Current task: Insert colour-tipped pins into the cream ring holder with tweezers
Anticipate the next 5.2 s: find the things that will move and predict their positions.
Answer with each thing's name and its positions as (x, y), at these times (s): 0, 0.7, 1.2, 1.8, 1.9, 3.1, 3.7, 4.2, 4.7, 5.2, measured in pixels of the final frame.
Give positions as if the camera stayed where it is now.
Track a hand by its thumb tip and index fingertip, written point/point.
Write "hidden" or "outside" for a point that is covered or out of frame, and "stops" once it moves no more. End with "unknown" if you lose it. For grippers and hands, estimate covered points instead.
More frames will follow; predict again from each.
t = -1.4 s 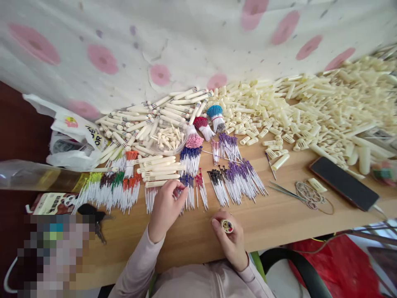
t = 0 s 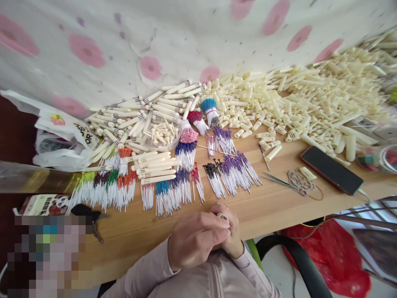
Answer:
cream ring holder tube: (223, 219) (223, 221) (218, 222) (214, 223) (214, 225) (214, 223) (216, 227) stops
teal-tipped pin: hidden hidden hidden hidden (164, 191) (201, 226) (211, 233) (216, 233) (217, 232) hidden
left hand: (222, 235)/(235, 230) (227, 230)/(234, 218) (173, 193)/(172, 198) (166, 189)/(165, 190) (166, 189)/(166, 192) (187, 218)/(185, 218) (205, 233)/(213, 239) (210, 233)/(218, 239) (210, 235)/(218, 224) (158, 191)/(159, 193)
right hand: (211, 217)/(212, 223) (212, 219)/(213, 227) (202, 214)/(216, 230) (200, 215)/(215, 230) (200, 215)/(213, 230) (200, 216)/(214, 230) (199, 220)/(211, 233) (199, 220)/(210, 233) (200, 218)/(210, 232) (200, 215)/(214, 230)

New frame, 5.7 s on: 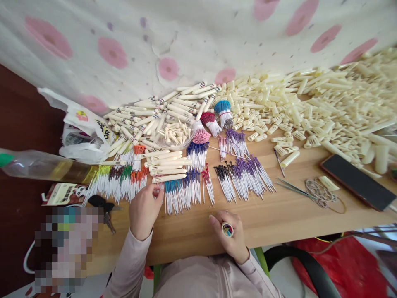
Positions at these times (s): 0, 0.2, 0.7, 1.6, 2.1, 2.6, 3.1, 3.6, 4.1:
pink-tipped pin: hidden hidden hidden hidden hidden (161, 185) (160, 186) (231, 249) (235, 240)
left hand: (161, 190)/(160, 191) (161, 186)/(160, 189) (165, 178)/(162, 181) (163, 175)/(162, 179) (159, 184)/(158, 187) (160, 187)/(159, 192) (161, 186)/(160, 181) (216, 257)/(234, 259) (223, 248)/(243, 250)

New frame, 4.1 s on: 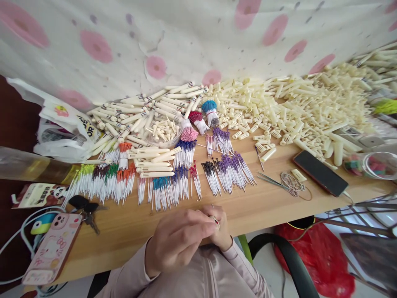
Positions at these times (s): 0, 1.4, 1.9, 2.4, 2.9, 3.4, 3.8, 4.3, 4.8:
cream ring holder tube: (215, 223) (212, 221) (212, 221) (211, 221) (209, 222) (199, 220) (202, 218) (207, 223) (207, 221)
orange-tipped pin: hidden hidden hidden hidden hidden (130, 180) (120, 177) (194, 225) (210, 227)
left hand: (204, 232)/(220, 229) (207, 239)/(227, 235) (210, 239)/(231, 239) (210, 239)/(228, 236) (144, 192)/(147, 190) (130, 179)/(131, 181) (122, 174)/(123, 177) (186, 225)/(185, 218) (199, 231)/(209, 229)
right hand: (196, 212)/(211, 227) (196, 211)/(213, 224) (196, 212)/(212, 226) (197, 218)/(210, 227) (193, 211)/(208, 225) (186, 209)/(200, 222) (187, 207)/(201, 220) (189, 210)/(205, 223) (188, 209)/(206, 224)

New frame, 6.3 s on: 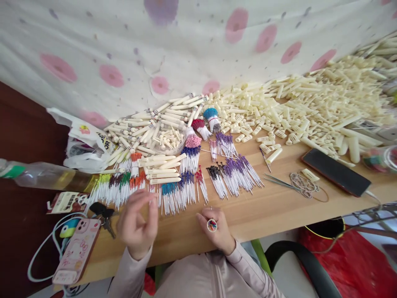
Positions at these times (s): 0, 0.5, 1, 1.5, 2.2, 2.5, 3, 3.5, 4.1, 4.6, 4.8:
green-tipped pin: hidden hidden hidden (125, 182) (123, 183) (162, 206) (203, 228) (206, 229) (208, 233) (209, 224) hidden
left hand: (153, 200)/(153, 197) (120, 186)/(121, 188) (125, 183)/(127, 185) (125, 182)/(127, 183) (124, 183)/(123, 184) (164, 208)/(149, 188) (199, 232)/(205, 221) (201, 231)/(212, 224) (201, 225)/(217, 227) (210, 232)/(213, 232) (197, 223)/(200, 222)
right hand: (197, 214)/(213, 226) (196, 212)/(210, 224) (195, 210)/(208, 223) (195, 211)/(209, 223) (195, 211)/(209, 224) (195, 214)/(210, 226) (192, 220)/(208, 228) (192, 221)/(205, 229) (194, 220)/(209, 228) (195, 221)/(210, 227) (195, 215)/(211, 226)

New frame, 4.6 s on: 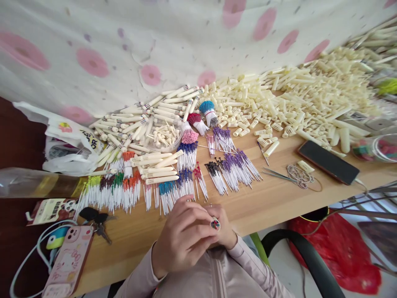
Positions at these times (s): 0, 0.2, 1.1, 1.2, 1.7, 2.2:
left hand: (216, 234)/(220, 234) (202, 225)/(206, 224) (99, 191)/(101, 190) (99, 191)/(100, 192) (102, 190)/(101, 194) (92, 187)/(91, 189)
right hand: (198, 221)/(213, 225) (197, 215)/(214, 224) stops

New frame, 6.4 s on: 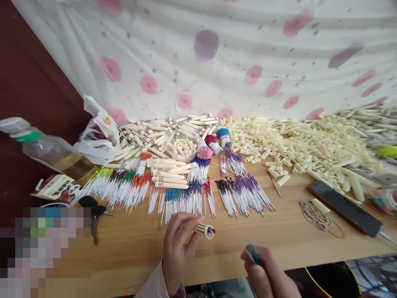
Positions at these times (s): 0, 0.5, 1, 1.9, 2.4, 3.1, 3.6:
cream ring holder tube: (206, 231) (207, 233) (210, 232) (214, 240) (212, 240) (209, 247) (211, 245)
metal tweezers: (277, 229) (228, 243) (229, 242) (229, 252) (229, 256) (229, 262) (229, 263)
left hand: (196, 226)/(204, 219) (198, 227)/(205, 220) (201, 229)/(209, 219) (204, 238)/(211, 230) (202, 236)/(210, 229) (200, 240)/(203, 237) (202, 240)/(207, 234)

